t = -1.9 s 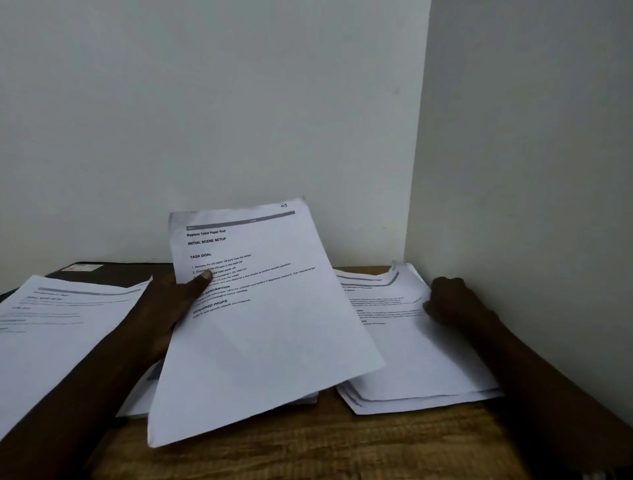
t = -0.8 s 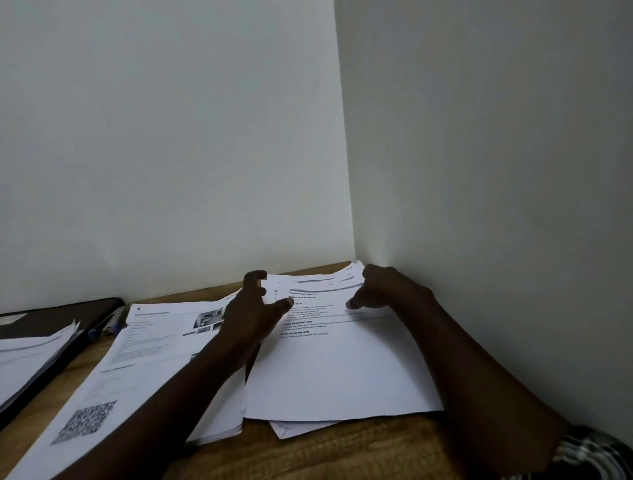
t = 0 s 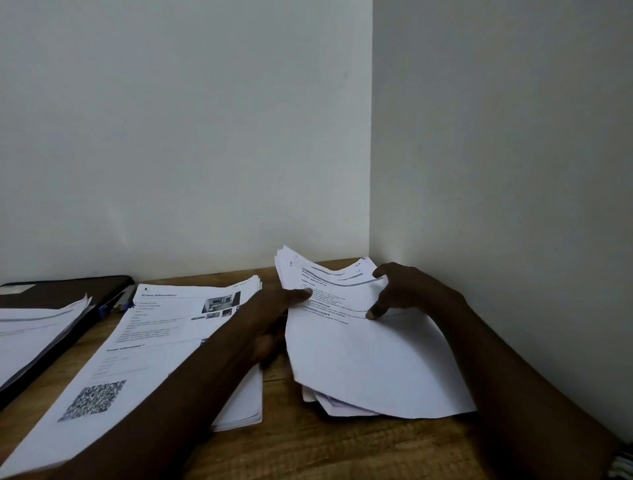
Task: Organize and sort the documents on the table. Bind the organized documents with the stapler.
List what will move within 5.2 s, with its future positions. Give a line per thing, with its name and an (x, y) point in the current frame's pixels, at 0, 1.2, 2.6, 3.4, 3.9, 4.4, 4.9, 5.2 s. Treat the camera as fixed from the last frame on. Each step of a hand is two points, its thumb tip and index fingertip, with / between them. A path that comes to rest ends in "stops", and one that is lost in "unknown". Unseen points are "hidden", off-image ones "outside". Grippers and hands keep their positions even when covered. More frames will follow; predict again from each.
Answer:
stack of printed text pages: (364, 346) (321, 204) (330, 219) (306, 336) (316, 334) (298, 182) (304, 190) (300, 213)
left hand: (309, 301)/(314, 294) (283, 195)/(272, 173) (303, 266)/(296, 246) (258, 253)/(275, 250) (267, 256)/(278, 242) (261, 105)/(261, 100) (273, 133)/(273, 117) (266, 158)/(270, 144)
right hand: (366, 315)/(373, 271) (360, 176)/(369, 167) (363, 201)/(369, 187) (347, 217)/(331, 230) (370, 197)/(358, 188) (399, 16)/(372, 5) (393, 45)/(365, 48) (395, 53)/(366, 54)

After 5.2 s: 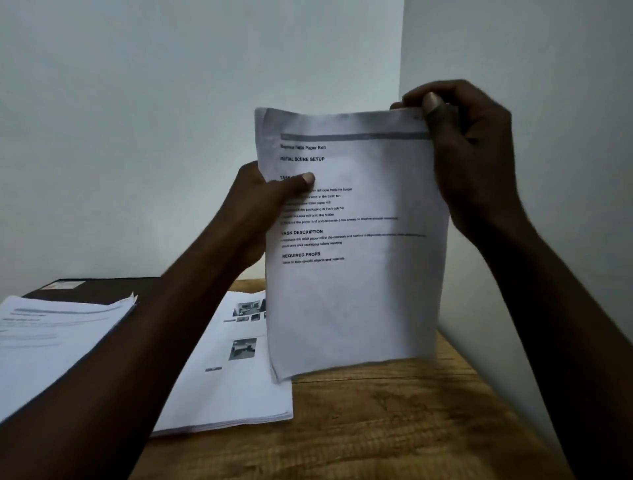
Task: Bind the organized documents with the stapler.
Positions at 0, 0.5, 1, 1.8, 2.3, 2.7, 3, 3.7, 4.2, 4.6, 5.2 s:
stack of printed text pages: (354, 240) (281, 344) (280, 368) (276, 364) (272, 365) (274, 364) (273, 361) stops
left hand: (309, 183)/(312, 170) (223, 275)/(240, 274) (213, 293)/(223, 291) (202, 288)/(209, 288) (201, 288)/(208, 286) (198, 284)/(205, 285) stops
right hand: (431, 100)/(405, 100) (323, 242)/(312, 243) (312, 266)/(313, 257) (310, 284)/(315, 275) (313, 275)/(314, 272) (295, 264)/(299, 280) (306, 269)/(324, 257) (313, 269)/(313, 264) (296, 271)/(304, 259) (304, 272)/(330, 252) (309, 271)/(314, 259)

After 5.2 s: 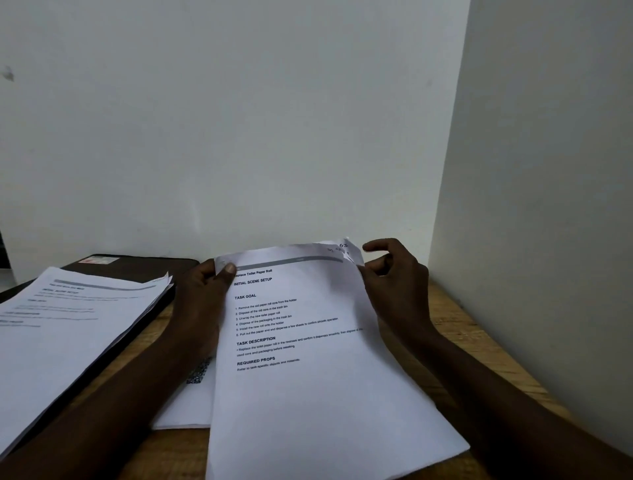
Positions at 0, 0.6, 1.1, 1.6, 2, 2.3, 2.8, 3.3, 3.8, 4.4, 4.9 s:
right hand: (355, 264)/(362, 250) (346, 257)/(360, 250) (350, 262)/(366, 250) (349, 261)/(352, 264) (346, 258)/(360, 252) (357, 262)/(372, 246) (354, 259)/(359, 260) (343, 263)/(369, 250) (352, 263)/(357, 265) (342, 261)/(360, 249) (360, 238)/(341, 279)

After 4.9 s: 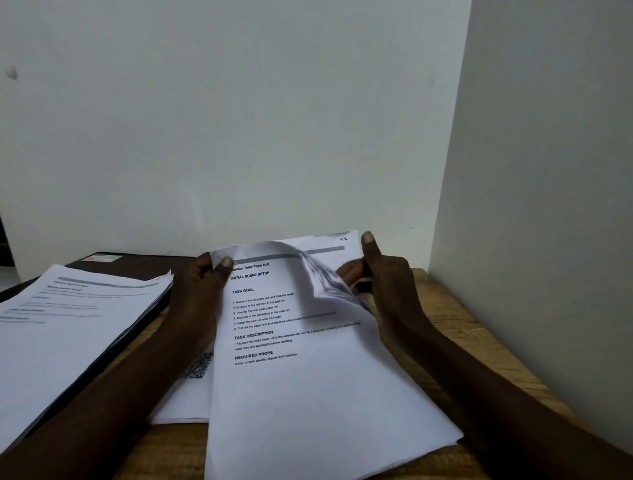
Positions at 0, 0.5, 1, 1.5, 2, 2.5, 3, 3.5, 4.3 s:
stack of printed text pages: (306, 353) (306, 354) (307, 350) (317, 356) (321, 360) (325, 365) (327, 365) (331, 364) (340, 366)
left hand: (231, 262)/(241, 259) (232, 261)/(241, 258) (232, 258)/(242, 255) (245, 263)/(246, 248) (247, 269)/(255, 253) (250, 278)/(253, 265) (251, 280)/(248, 270) (252, 280)/(254, 274) (253, 283)/(249, 266)
right hand: (361, 236)/(343, 277) (353, 255)/(349, 263) (345, 245)/(349, 238) (367, 242)/(361, 231) (374, 245)/(364, 236) (376, 255)/(365, 247) (376, 254)/(369, 245) (383, 265)/(376, 252) (383, 267)/(377, 256)

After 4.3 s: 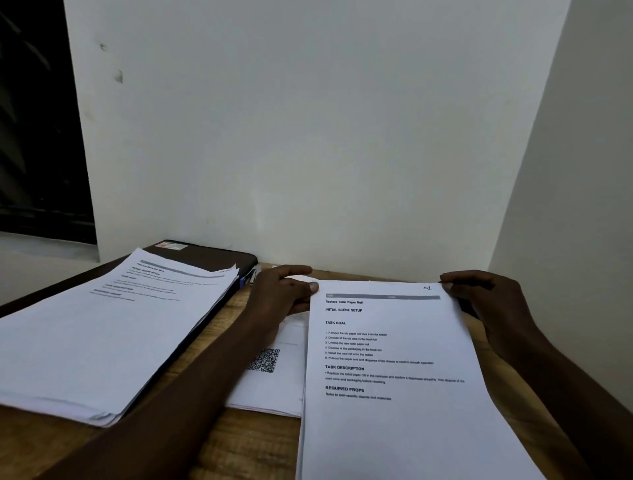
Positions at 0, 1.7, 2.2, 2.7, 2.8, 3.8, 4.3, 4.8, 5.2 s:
stack of printed text pages: (398, 381) hidden (349, 385) (391, 388) (387, 388) (382, 392) (379, 387) (371, 385) (372, 378)
small blue and silver stapler: (253, 274) (245, 269) (251, 256) (352, 254) (368, 268) (357, 276) (342, 280) (348, 283) (352, 282)
right hand: (447, 288)/(441, 276) (243, 285)/(248, 273) (254, 248)/(265, 253) (369, 244)/(367, 248) (376, 261)/(374, 264) (346, 277)/(344, 270) (337, 283)/(329, 269) (338, 284)/(336, 265) (344, 289)/(349, 284)

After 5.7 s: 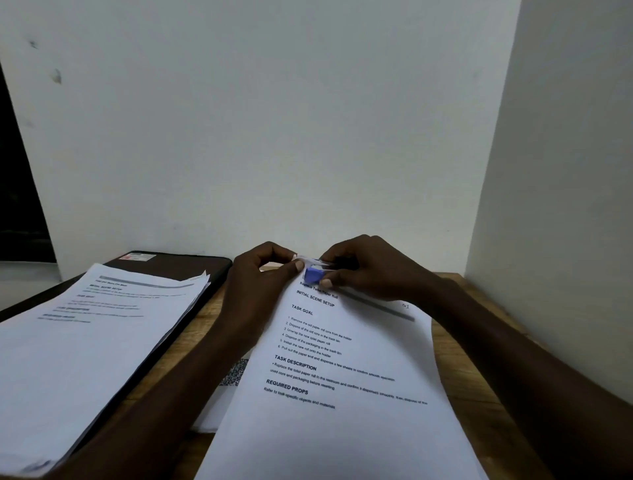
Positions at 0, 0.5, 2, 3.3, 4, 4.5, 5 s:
stack of printed text pages: (348, 374) (355, 366) (375, 254) (462, 264) (405, 374) (406, 377) (397, 378)
small blue and silver stapler: (316, 272) (335, 253) (488, 212) (615, 157) (464, 282) stops
left hand: (302, 262)/(298, 266) (315, 289)/(326, 299) (312, 150)/(317, 157) (409, 203)/(407, 193) (297, 282)/(301, 281) (302, 282)/(305, 278) (297, 280)/(301, 266)
right hand: (319, 282)/(320, 275) (336, 266)/(341, 262) (431, 217)/(435, 221) (519, 177)/(513, 172) (416, 311)/(409, 309) (432, 286)/(431, 284) (428, 288)/(427, 289)

